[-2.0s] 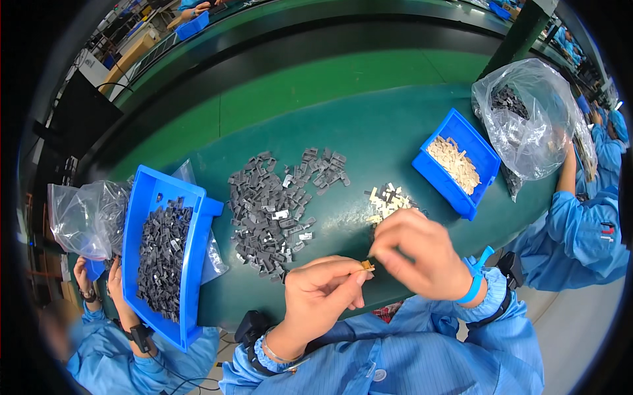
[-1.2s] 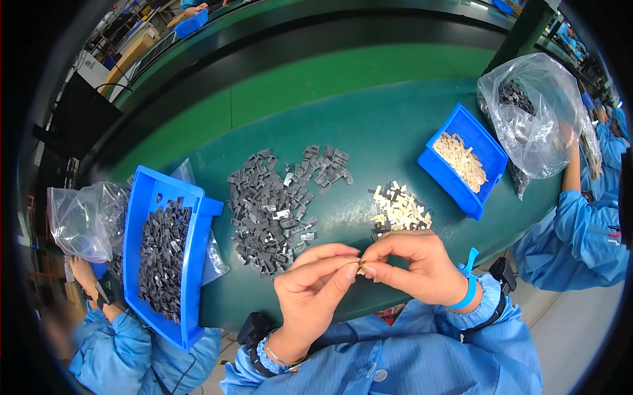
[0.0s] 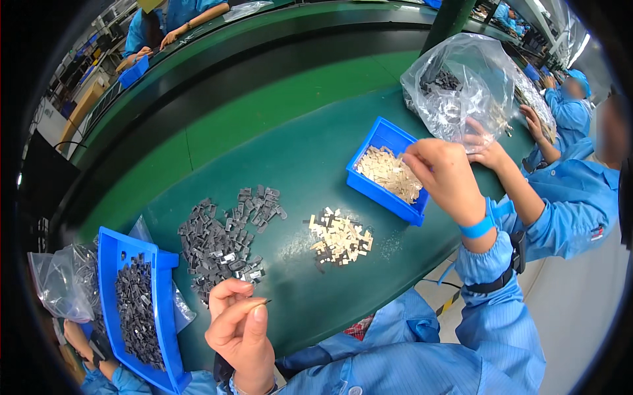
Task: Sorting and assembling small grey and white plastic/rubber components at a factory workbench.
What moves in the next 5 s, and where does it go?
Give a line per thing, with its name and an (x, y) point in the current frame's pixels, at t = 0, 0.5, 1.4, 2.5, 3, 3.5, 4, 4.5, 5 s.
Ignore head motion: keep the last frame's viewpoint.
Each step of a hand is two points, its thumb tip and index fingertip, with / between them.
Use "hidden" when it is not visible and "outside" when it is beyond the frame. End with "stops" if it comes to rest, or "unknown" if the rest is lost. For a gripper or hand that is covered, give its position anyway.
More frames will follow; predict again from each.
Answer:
small blue bin of cream strips: (392, 171) (392, 171) (392, 171) (392, 171) (392, 171) (392, 171) (392, 171) (365, 116) (356, 123)
small grey plastic piece: (265, 301) (314, 303) hidden hidden hidden hidden hidden hidden hidden
small black and amber adhesive strip: hidden hidden hidden hidden (332, 282) hidden hidden hidden (439, 179)
left hand: (262, 310)/(261, 302) (306, 322)/(318, 319) (249, 229)/(243, 198) (265, 200)/(263, 190) (283, 296)/(298, 277) (291, 319)/(292, 302) (274, 328)/(280, 310) (277, 337)/(278, 315) (280, 339)/(281, 318)
right hand: (411, 155)/(413, 152) (339, 286)/(337, 279) (343, 260)/(346, 259) (366, 262)/(367, 258) (312, 312)/(326, 279) (325, 325)/(304, 312) (393, 207)/(386, 174) (334, 149)/(335, 105) (446, 193)/(454, 178)

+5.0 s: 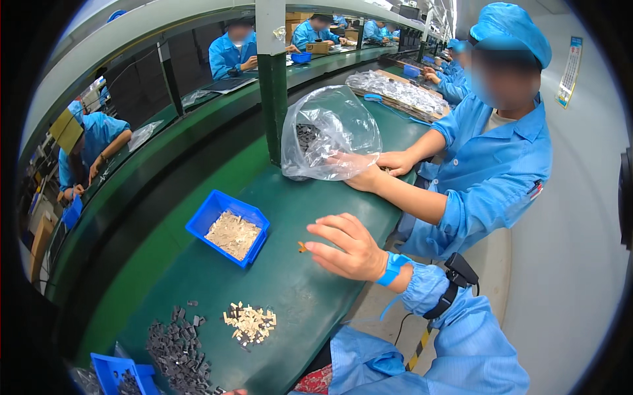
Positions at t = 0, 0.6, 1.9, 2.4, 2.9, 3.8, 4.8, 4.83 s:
small grey plastic piece: hidden outside (258, 386) (259, 387) (260, 387) (258, 392) outside outside
small black and amber adhesive strip: (302, 247) (308, 326) (256, 378) (256, 378) (258, 378) (258, 385) hidden hidden
left hand: outside/(229, 392) outside (266, 393)/(254, 378) (267, 394)/(257, 381) (267, 393)/(255, 381) outside/(250, 387) outside outside
right hand: (321, 252)/(309, 242) (308, 330)/(314, 321) (265, 382)/(263, 379) (263, 384)/(263, 381) (265, 385)/(267, 382) (264, 391)/(258, 378) outside outside

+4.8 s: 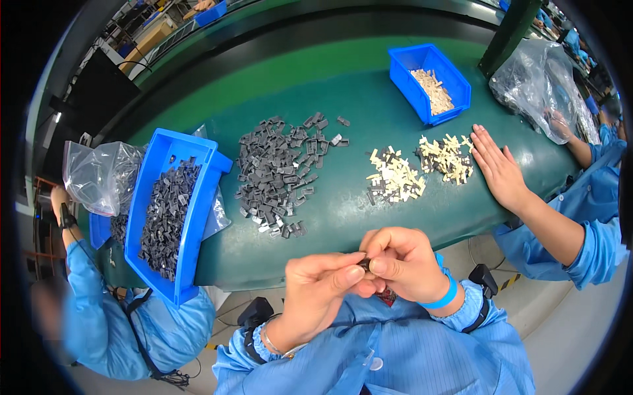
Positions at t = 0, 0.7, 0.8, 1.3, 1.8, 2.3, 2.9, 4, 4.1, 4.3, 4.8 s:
clear plastic sheet with rows of cream parts: hidden (92, 207) (100, 231) (79, 188) (79, 188) (133, 81) (552, 173) (540, 179) (540, 182) (549, 203) hidden
left hand: (356, 276)/(363, 252) (206, 234)/(198, 224) (163, 223)/(157, 215) (166, 202)/(156, 187) unknown
right hand: (373, 266)/(372, 264) (383, 268)/(392, 261) (381, 266)/(390, 262) (383, 267)/(397, 264) (406, 250)/(408, 250) (367, 274)/(370, 244) (588, 229)/(577, 180) (565, 191)/(568, 177) (566, 193)/(569, 179) (570, 203)/(574, 187) unknown

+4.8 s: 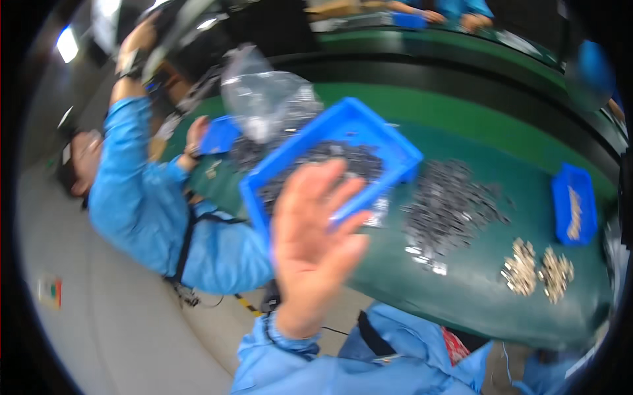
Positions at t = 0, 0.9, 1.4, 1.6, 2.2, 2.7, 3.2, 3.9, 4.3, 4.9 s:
handful of cream and black parts: (555, 274) (546, 263) (544, 260) (544, 259) (554, 262) (546, 270) (547, 272) (548, 268) (552, 271) (556, 279)
left hand: (358, 239)/(301, 164) (402, 277)/(403, 229) (427, 293)/(433, 256) (456, 300)/(468, 268) (552, 250)/(545, 270) (548, 237)/(562, 257) (549, 245)/(559, 252) (555, 241)/(567, 246) (562, 244)/(573, 247) (566, 255)/(577, 257)

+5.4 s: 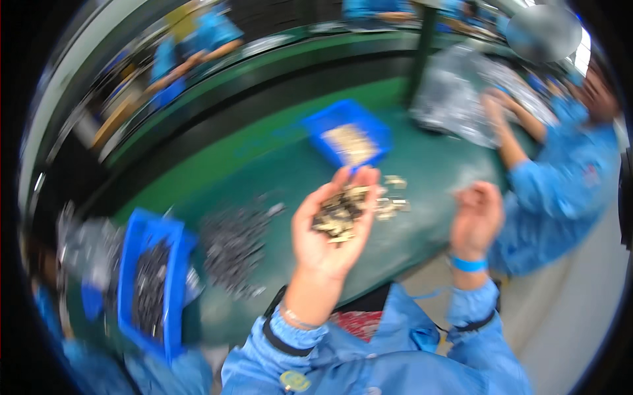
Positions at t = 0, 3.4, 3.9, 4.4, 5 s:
right hand: (490, 189)/(478, 186) (455, 221)/(446, 214) (496, 230)/(494, 225) (495, 213)/(477, 211) (470, 192)/(473, 189)

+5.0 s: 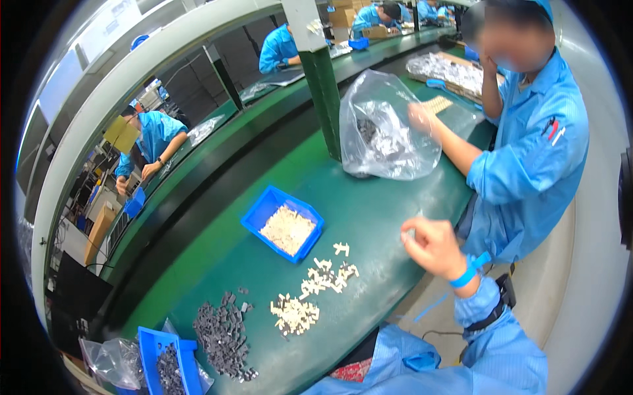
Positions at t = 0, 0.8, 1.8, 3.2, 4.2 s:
left hand: outside (280, 357)/(260, 368) (279, 358)/(267, 373) (273, 361)/(268, 377) (297, 383)/(275, 356)
right hand: (406, 237)/(408, 232) (350, 228)/(364, 212) (222, 347)/(154, 302) (386, 257)/(382, 251) (356, 277)/(360, 243)

